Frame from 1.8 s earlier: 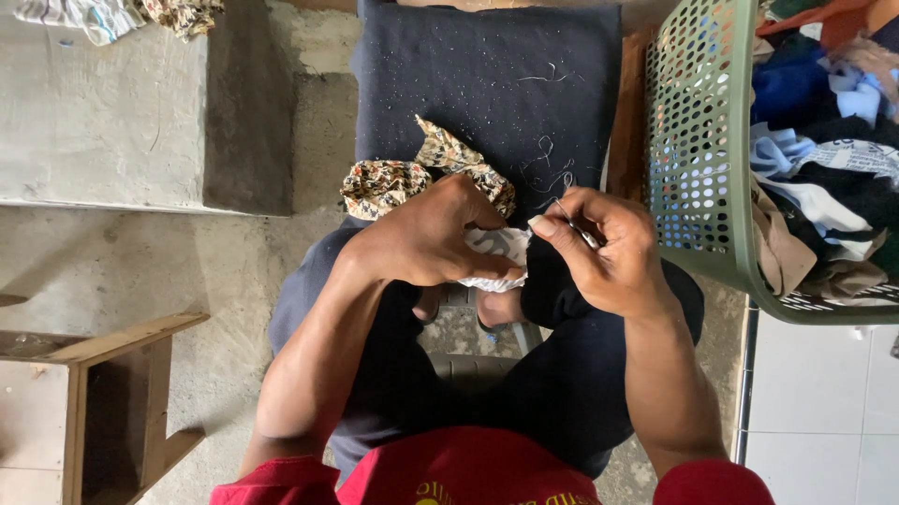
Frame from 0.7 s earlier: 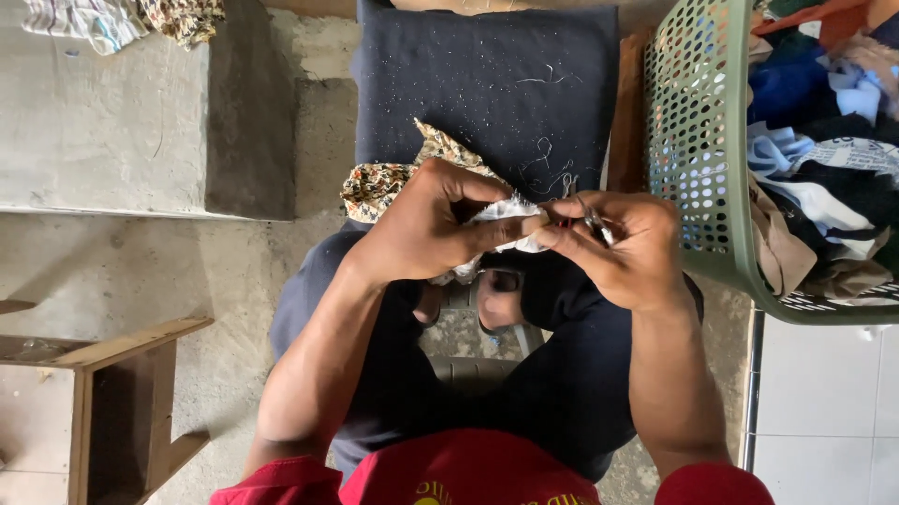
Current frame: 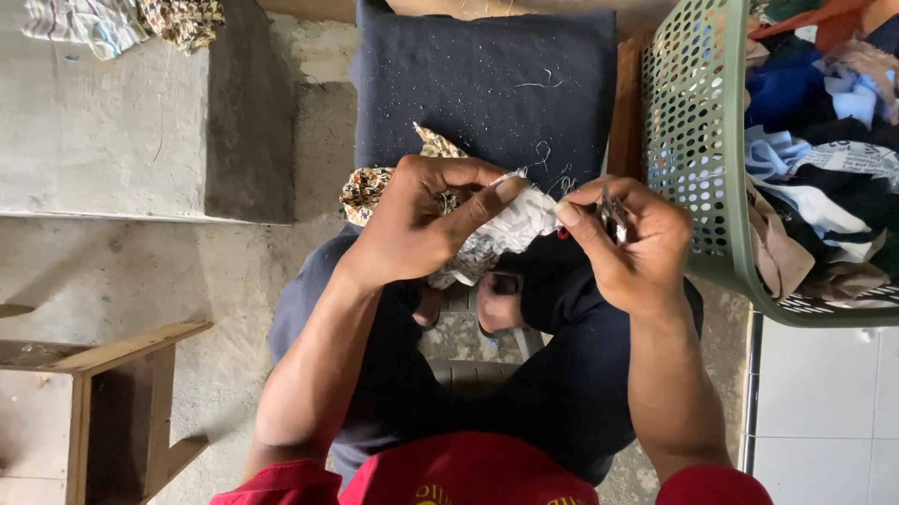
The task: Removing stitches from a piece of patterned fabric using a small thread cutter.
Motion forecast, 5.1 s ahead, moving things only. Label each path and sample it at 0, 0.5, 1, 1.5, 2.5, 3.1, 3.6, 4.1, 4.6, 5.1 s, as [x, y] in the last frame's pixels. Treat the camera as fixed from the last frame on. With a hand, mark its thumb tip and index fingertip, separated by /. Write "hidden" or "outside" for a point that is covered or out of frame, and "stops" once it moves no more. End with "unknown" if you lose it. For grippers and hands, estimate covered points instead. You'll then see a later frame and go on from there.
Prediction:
white and grey patterned fabric: [503, 227] [500, 235] [505, 237] [506, 230] [508, 221] [512, 222] [520, 235] [526, 232] [517, 233] [515, 221]
small metal thread cutter: [612, 217] [584, 224] [574, 228] [592, 216] [606, 201] [572, 223] [569, 223] [580, 225] [610, 220] [603, 208]
left hand: [517, 190]/[525, 205] [528, 203]/[545, 206] [533, 210]/[546, 215] [532, 193]/[532, 218] [542, 218]/[543, 219] [530, 211]/[521, 212] [530, 215]/[541, 197] [525, 222]/[540, 199] [520, 190]/[529, 214] [527, 193]/[533, 186]
right hand: [564, 207]/[572, 207] [530, 231]/[543, 219] [530, 243]/[534, 225] [540, 213]/[550, 212] [583, 214]/[566, 203] [584, 223]/[589, 259] [574, 225]/[577, 269] [591, 233]/[571, 261] [559, 216]/[567, 215] [557, 215]/[567, 188]

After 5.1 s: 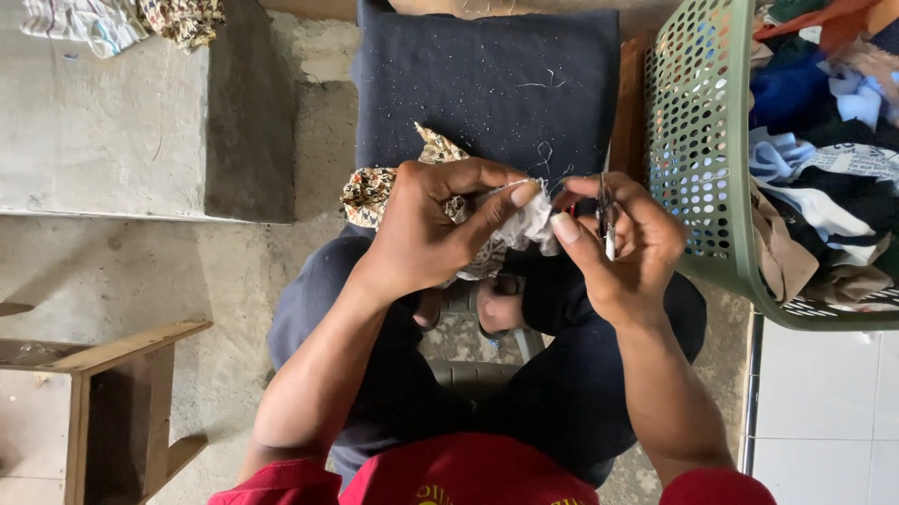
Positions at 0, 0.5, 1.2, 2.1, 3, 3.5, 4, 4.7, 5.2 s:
white and grey patterned fabric: [517, 223] [521, 230] [515, 225] [537, 252] [552, 229] [534, 231] [529, 225] [540, 234] [542, 233]
small metal thread cutter: [607, 210] [604, 221] [659, 183] [626, 215] [652, 199] [635, 220] [605, 237] [584, 230] [583, 229]
left hand: [530, 195]/[536, 188] [539, 205]/[548, 200] [540, 202]/[549, 197] [565, 249]/[560, 195] [557, 219]/[569, 210] [551, 220]/[560, 208] [538, 202]/[547, 193] [543, 215]/[550, 199] [544, 212]/[550, 200]
right hand: [560, 217]/[570, 190] [563, 196]/[566, 207] [619, 158]/[632, 143] [568, 208]/[583, 204] [585, 198]/[599, 194] [571, 210]/[588, 203] [626, 222]/[586, 259] [595, 216]/[591, 285] [593, 214]/[582, 280]

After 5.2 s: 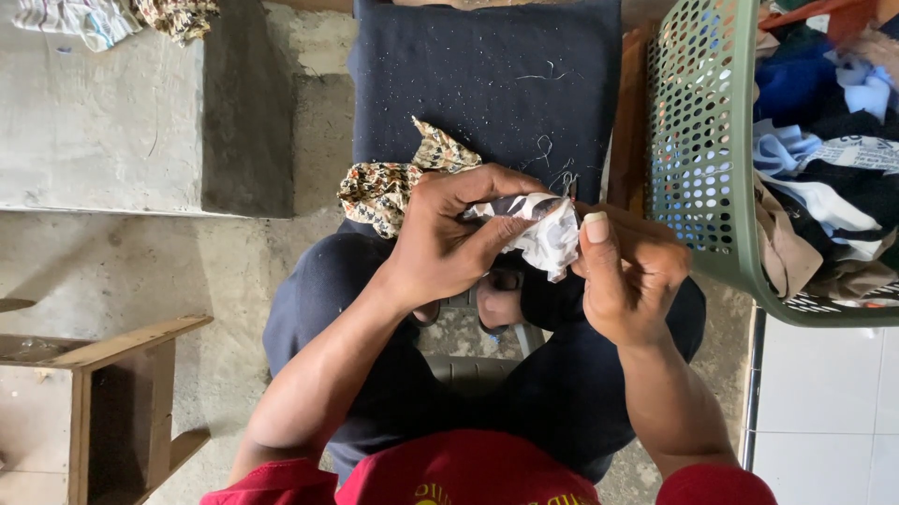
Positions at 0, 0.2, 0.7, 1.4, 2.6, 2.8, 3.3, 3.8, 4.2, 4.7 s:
white and grey patterned fabric: [538, 231] [538, 231] [539, 232] [528, 236] [566, 226] [557, 229] [543, 225] [523, 228] stops
small metal thread cutter: [580, 227] [580, 227] [594, 229] [621, 249] [662, 201] [652, 210] [620, 229] [580, 239] stops
left hand: [540, 210]/[546, 198] [544, 210]/[550, 197] [545, 203]/[548, 199] [533, 195]/[539, 192] [567, 207]/[572, 220] [564, 208]/[558, 224] [558, 214]/[542, 222] [531, 224]/[533, 215] stops
right hand: [590, 212]/[579, 279] [591, 213]/[579, 280] [575, 219]/[578, 269] [566, 219]/[583, 218] [588, 185]/[609, 181] [579, 194]/[597, 189] [588, 237]/[587, 206] [594, 227]/[575, 276] stops

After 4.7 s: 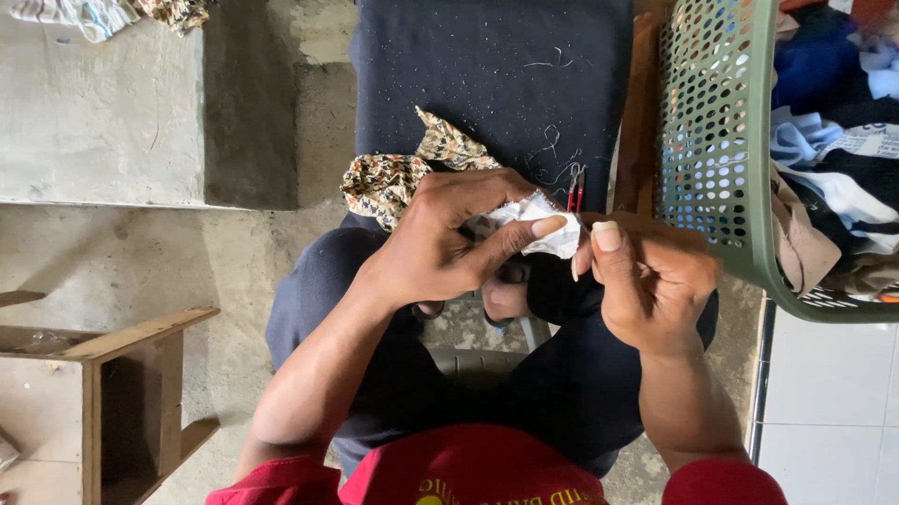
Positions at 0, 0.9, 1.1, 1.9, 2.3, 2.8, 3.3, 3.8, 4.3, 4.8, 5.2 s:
white and grey patterned fabric: [537, 226] [527, 230] [528, 232] [524, 234] [522, 234] [522, 238] [524, 239] [530, 243] stops
left hand: [542, 219]/[541, 216] [549, 227]/[546, 231] [551, 227]/[542, 234] [547, 226]/[542, 236] [550, 231]/[526, 247] [547, 233]/[532, 252] [548, 235]/[539, 250] [554, 236]/[548, 255] [555, 242]/[520, 263] [554, 245]/[542, 266] [546, 245]/[542, 256]
right hand: [603, 221]/[579, 271] [601, 229]/[579, 271] [600, 228]/[576, 270] [599, 223]/[572, 254] [596, 224]/[578, 269] [589, 225]/[574, 272] [586, 228]/[572, 269] [585, 223]/[585, 277] [587, 225]/[595, 281] [588, 223]/[589, 278] [612, 211]/[572, 234]

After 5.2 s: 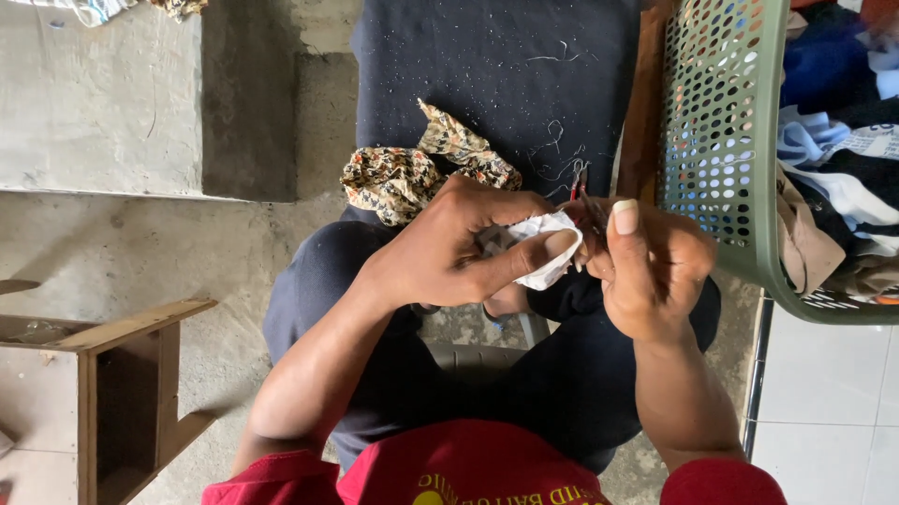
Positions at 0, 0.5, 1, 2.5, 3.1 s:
white and grey patterned fabric: [541, 245] [523, 234] [515, 215] [508, 259] [508, 261]
small metal thread cutter: [594, 219] [596, 219] [614, 222] [588, 215] [609, 211]
left hand: [556, 243]/[550, 254] [550, 224]/[538, 245] [542, 207]/[533, 223] [549, 261]/[523, 277] [545, 264]/[523, 271]
right hand: [622, 209]/[579, 232] [540, 247]/[560, 207] [558, 212]/[579, 215] [551, 211]/[556, 230] [566, 202]/[562, 216]

